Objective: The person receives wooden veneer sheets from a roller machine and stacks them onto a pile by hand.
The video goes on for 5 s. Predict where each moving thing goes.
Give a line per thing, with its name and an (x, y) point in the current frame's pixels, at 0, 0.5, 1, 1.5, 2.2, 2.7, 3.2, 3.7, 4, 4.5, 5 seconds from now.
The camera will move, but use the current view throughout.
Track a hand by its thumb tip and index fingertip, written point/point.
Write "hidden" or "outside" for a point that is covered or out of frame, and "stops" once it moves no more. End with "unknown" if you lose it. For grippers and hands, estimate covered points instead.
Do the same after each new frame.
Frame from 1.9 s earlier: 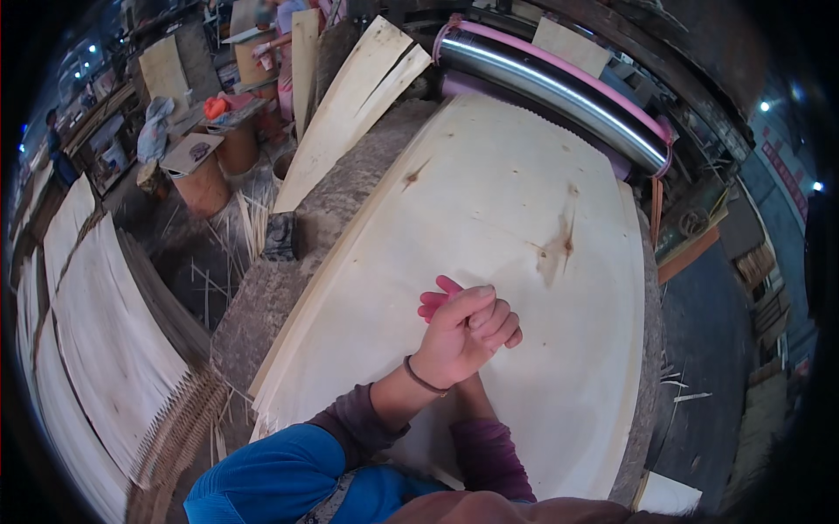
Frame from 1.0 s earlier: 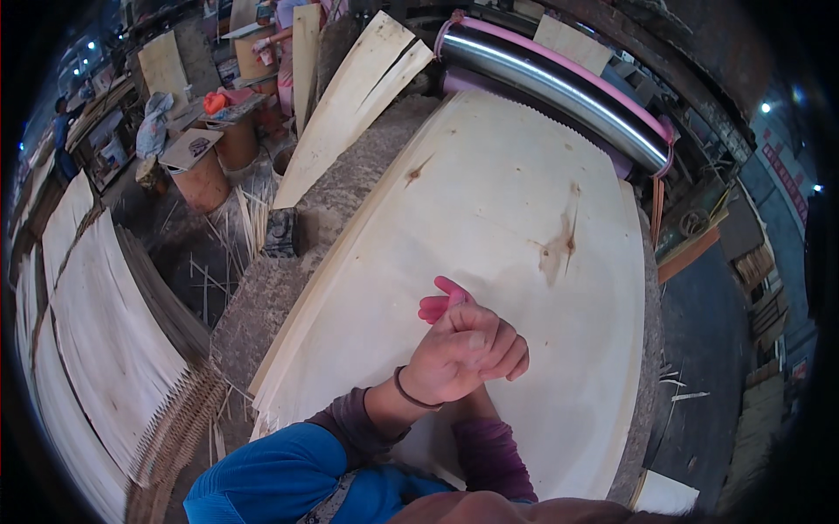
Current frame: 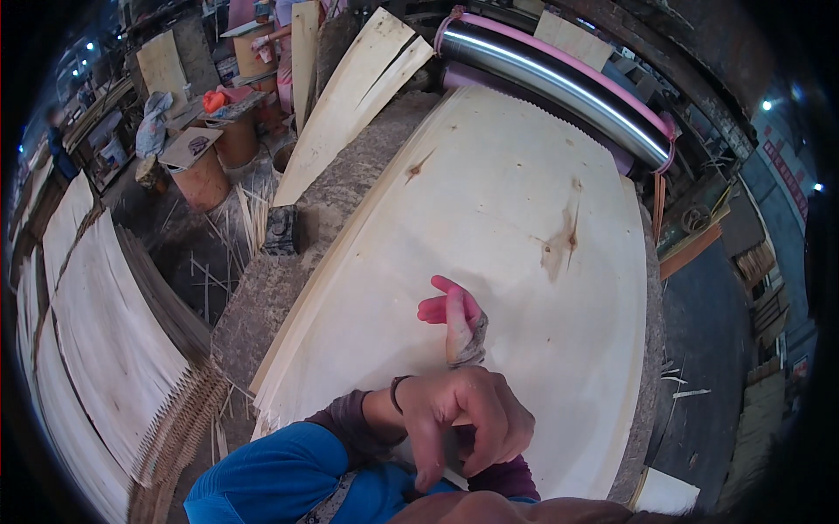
right hand: (458, 288)/(439, 283) (454, 288)/(437, 282) (455, 290)/(429, 299) (456, 288)/(437, 282) (455, 288)/(437, 282) (456, 288)/(435, 283) (456, 290)/(428, 296) (454, 289)/(434, 284) (454, 289)/(435, 282) unknown

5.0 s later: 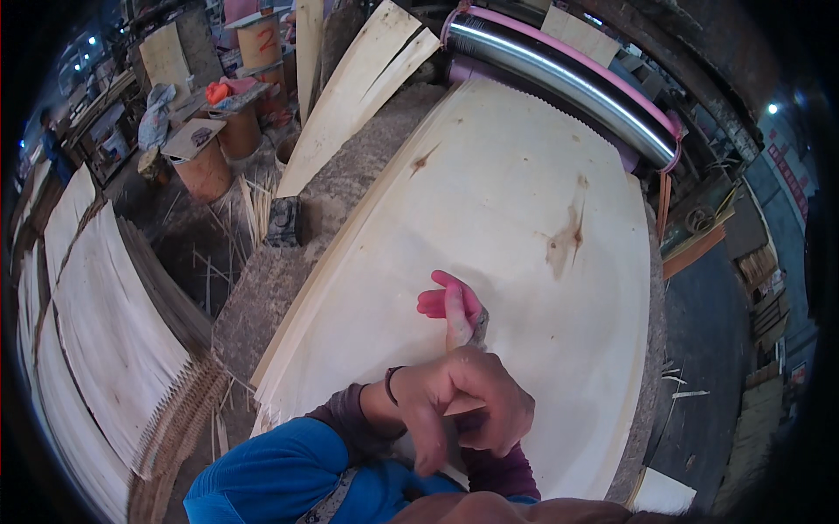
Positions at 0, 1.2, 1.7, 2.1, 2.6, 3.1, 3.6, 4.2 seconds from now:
left hand: (392, 472)/(479, 455) (365, 436)/(511, 443) (396, 368)/(540, 313) (425, 372)/(541, 360) (426, 378)/(529, 377) (424, 382)/(512, 389) (419, 396)/(494, 408) (408, 409)/(476, 426)

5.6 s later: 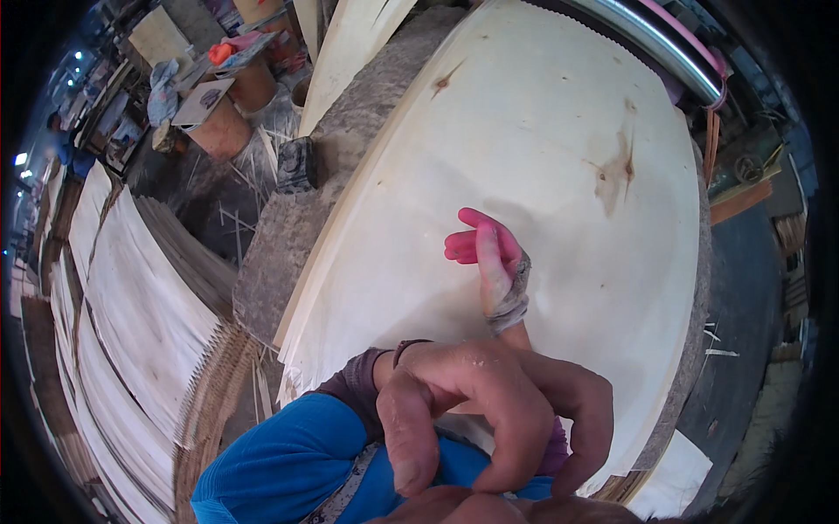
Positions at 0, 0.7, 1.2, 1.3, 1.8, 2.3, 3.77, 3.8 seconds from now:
pale veneer sheet with serrated ends and brown knot: (519, 186) (519, 186) (519, 186) (519, 186) (519, 186) (519, 186) (548, 192) (548, 188)
left hand: (356, 473)/(465, 492) (347, 447)/(498, 486) (516, 428)/(552, 401) (493, 382)/(506, 356) (363, 356)/(323, 313) (368, 345)/(325, 302) (304, 326)/(311, 300) (308, 324)/(315, 302)
right hand: (485, 225)/(468, 216) (484, 225)/(466, 218) (489, 220)/(470, 212) (490, 219)/(470, 211) (464, 218)/(454, 210) (425, 321)/(423, 307) (502, 439)/(468, 420) (503, 436)/(469, 418)

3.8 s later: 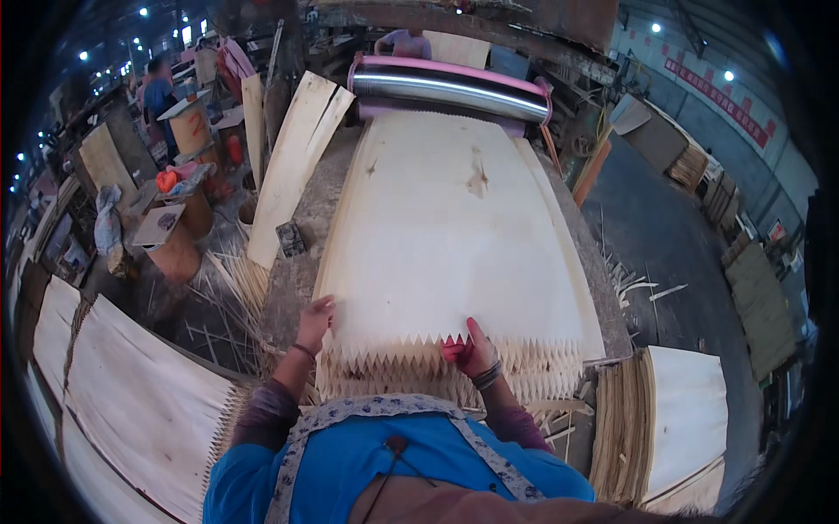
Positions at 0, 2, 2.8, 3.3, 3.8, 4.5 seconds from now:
right hand: (476, 320)/(451, 325) (460, 295)/(443, 304) stops

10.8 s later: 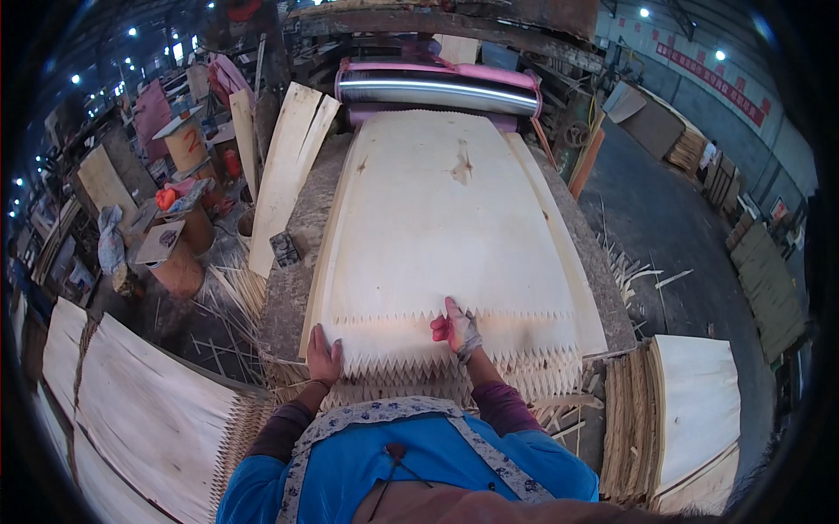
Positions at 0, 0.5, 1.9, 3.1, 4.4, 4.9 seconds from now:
pale veneer sheet with serrated ends and brown knot: (433, 198) (433, 198) (423, 203) (431, 203) (411, 201) (415, 202)

